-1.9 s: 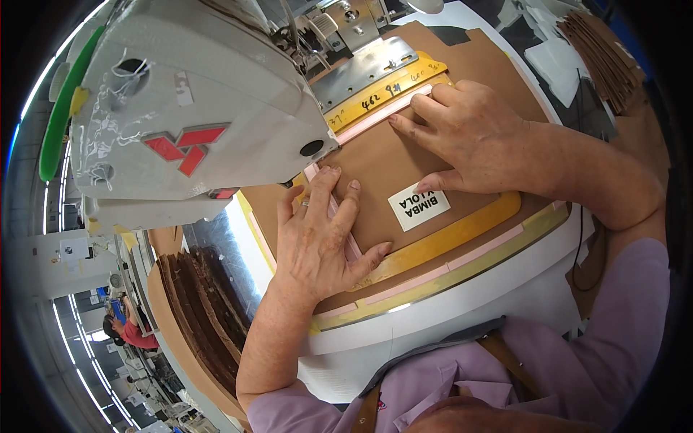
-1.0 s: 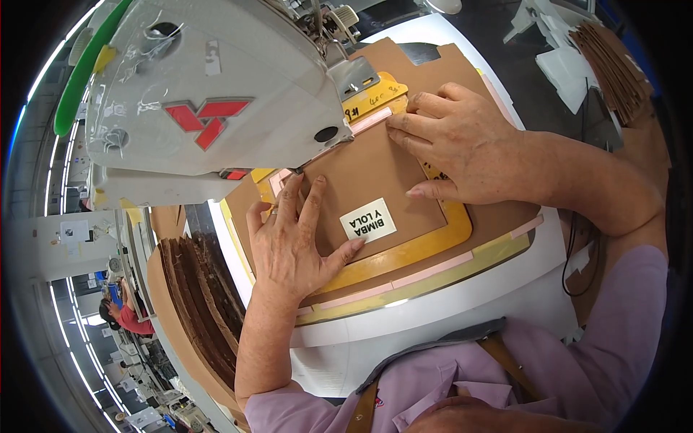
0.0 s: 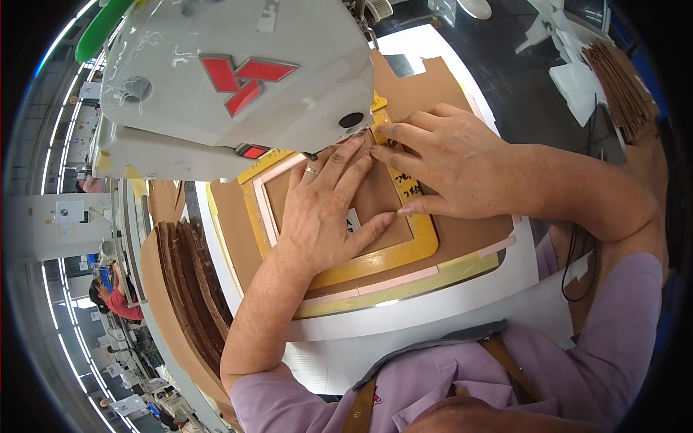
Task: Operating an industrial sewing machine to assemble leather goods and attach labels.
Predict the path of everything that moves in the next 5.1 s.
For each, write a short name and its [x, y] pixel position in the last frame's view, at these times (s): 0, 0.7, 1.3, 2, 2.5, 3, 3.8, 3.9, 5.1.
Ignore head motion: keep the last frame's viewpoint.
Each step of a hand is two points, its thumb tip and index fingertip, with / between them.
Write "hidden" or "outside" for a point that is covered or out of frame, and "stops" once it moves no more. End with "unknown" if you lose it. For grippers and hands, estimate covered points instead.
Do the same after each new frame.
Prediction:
brown fabric panel with labeled pocket: [363, 200] [368, 200] [370, 204] [355, 162] [344, 152] [340, 144] [315, 139] [315, 139] [404, 75]
left hand: [387, 216]/[367, 153] [390, 221]/[371, 154] [395, 226]/[373, 163] [385, 212]/[382, 169] [381, 214]/[373, 177] [373, 199]/[359, 153] [353, 332]/[322, 300] [350, 331]/[319, 300] [303, 151]/[291, 146]
right hand: [404, 205]/[389, 151] [429, 273]/[423, 236] [433, 271]/[423, 235] [427, 243]/[411, 207] [421, 212]/[398, 168] [419, 184]/[386, 135] [411, 156]/[400, 114] [414, 152]/[405, 110] [494, 72]/[502, 66]

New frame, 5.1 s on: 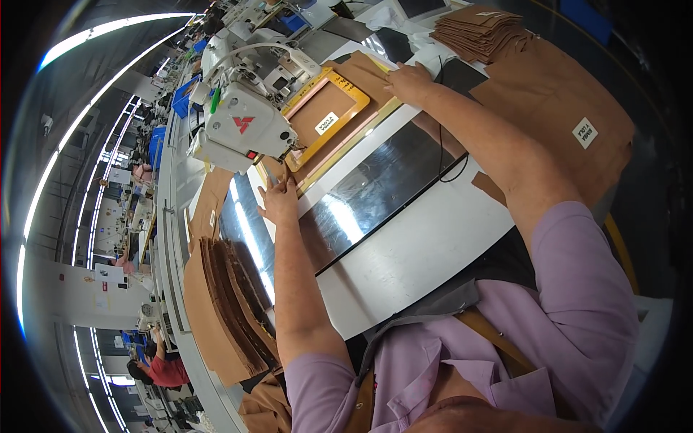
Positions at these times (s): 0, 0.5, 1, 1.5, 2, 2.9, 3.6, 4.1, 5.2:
brown fabric panel with labeled pocket: [328, 117] [362, 114] [550, 131] [557, 124] stops
thin translucent white strip: hidden hidden hidden hidden [425, 63] [346, 160] [336, 160] [328, 161] [332, 147]
left hand: [291, 180]/[285, 181] [298, 189]/[296, 201] [537, 259]/[508, 242] outside/[502, 407] [360, 367]/[466, 354] [338, 156]/[340, 154] [327, 172]/[324, 169] [306, 173]/[301, 175] [301, 174]/[303, 176]
right hand: [385, 90]/[394, 84] [403, 65]/[413, 67] [628, 87]/[631, 79] [445, 58]/[447, 43] [433, 56]/[435, 53] [349, 155]/[354, 151] [346, 160]/[351, 152] [343, 151]/[357, 145] [356, 125]/[362, 123]

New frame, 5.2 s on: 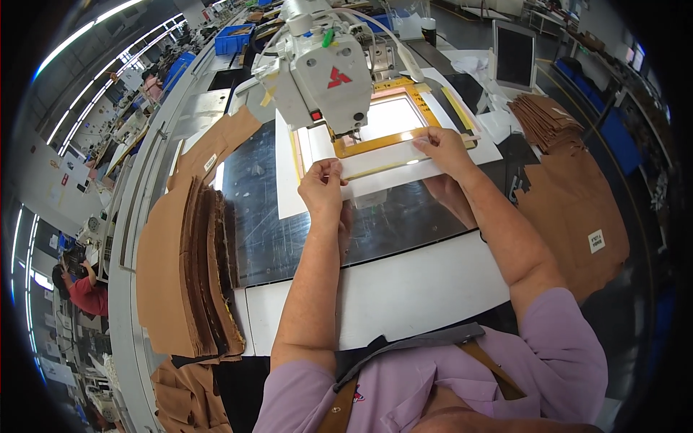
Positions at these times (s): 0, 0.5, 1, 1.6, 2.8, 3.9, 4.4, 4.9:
thin translucent white strip: [379, 152] [381, 157] [383, 157] [384, 159] [367, 153] [365, 158] [391, 148] [379, 149]
left hand: [336, 162]/[336, 164] [344, 162]/[333, 166] [342, 163]/[332, 167] [384, 190]/[358, 159] [370, 178]/[354, 150] [380, 181]/[363, 153] [388, 172]/[352, 148] [212, 188]/[201, 197]
right hand: [411, 143]/[415, 144] [420, 145]/[427, 146] [422, 143]/[432, 142] [410, 180]/[414, 149] [391, 172]/[402, 142] [397, 172]/[403, 142] [410, 154]/[427, 133] [428, 139]/[447, 121]

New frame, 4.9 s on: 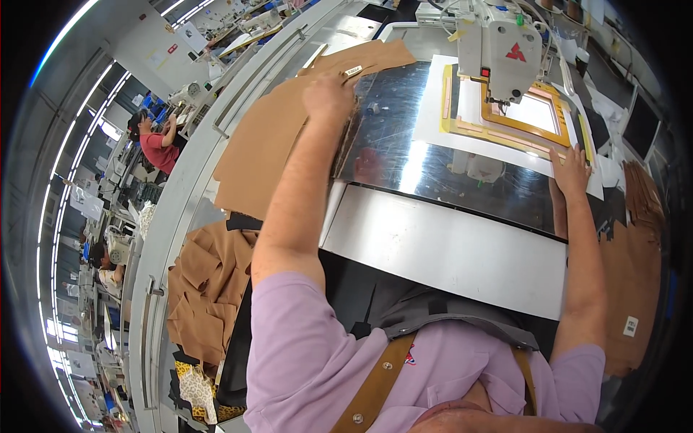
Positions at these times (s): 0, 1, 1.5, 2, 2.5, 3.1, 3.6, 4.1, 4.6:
plain brown fabric panel: [271, 141] [283, 115] [510, 207] [508, 239] [509, 239] [501, 249] [501, 238] stops
second plain brown fabric panel: hidden [281, 120] [509, 210] [507, 241] [509, 242] [503, 252] [501, 242] stops
left hand: [357, 87]/[341, 91] [289, 72]/[292, 71] [503, 283]/[525, 242] [471, 179]/[466, 156] [484, 168]/[477, 139] [494, 182]/[494, 162] [490, 178]/[487, 165] stops
right hand: [551, 151]/[571, 147] [564, 146]/[577, 138] [584, 174]/[558, 170] [574, 180]/[568, 182] [564, 182]/[567, 177] [524, 184]/[528, 160] [495, 174]/[499, 164] stops

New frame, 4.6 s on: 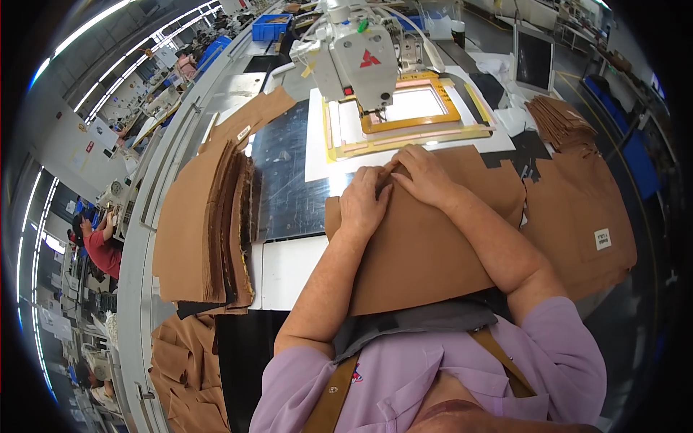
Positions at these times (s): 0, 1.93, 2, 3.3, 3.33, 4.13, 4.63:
plain brown fabric panel: [422, 238] [392, 220] [396, 213] [338, 230] [339, 231] [377, 292] [422, 239]
second plain brown fabric panel: [422, 241] [333, 196] [313, 178] [203, 213] stops
left hand: [387, 188]/[380, 171] [282, 155]/[278, 147] [240, 157]/[235, 143] outside outside [249, 243]/[262, 218] [336, 172]/[337, 162]
right hand: [396, 177]/[397, 164] [426, 153]/[428, 148] [428, 150]/[430, 146] [411, 182]/[416, 175] [412, 183]/[417, 175] [446, 260]/[441, 234] [460, 179]/[460, 157]

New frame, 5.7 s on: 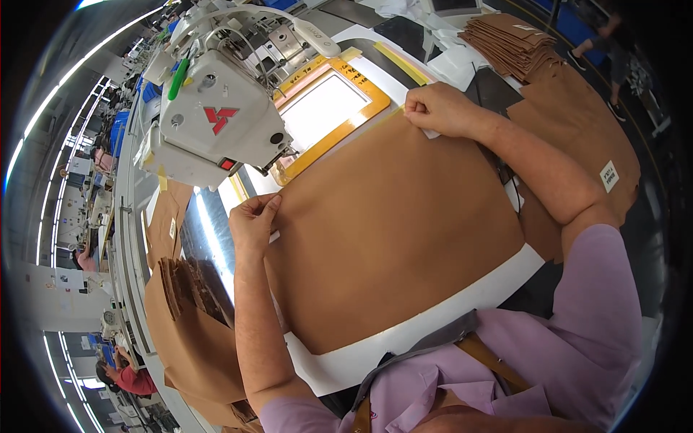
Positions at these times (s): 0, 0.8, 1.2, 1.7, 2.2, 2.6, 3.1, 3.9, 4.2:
plain brown fabric panel: [390, 227] [331, 132] [326, 126] [341, 111] [338, 111] [327, 117] stops
left hand: [278, 198]/[276, 198] [257, 158]/[248, 152] [244, 182]/[236, 175] [308, 226]/[269, 199] [276, 220]/[266, 211] [279, 223]/[273, 211] [270, 219]/[266, 218] [294, 230]/[268, 207] [293, 227]/[271, 207]
right hand: [408, 120]/[413, 119] [335, 43]/[341, 42] [366, 53]/[366, 48] [426, 124]/[422, 87] [434, 109]/[433, 90] [435, 122]/[418, 98] [437, 114]/[422, 93] [434, 105]/[425, 91] [431, 98]/[431, 92]

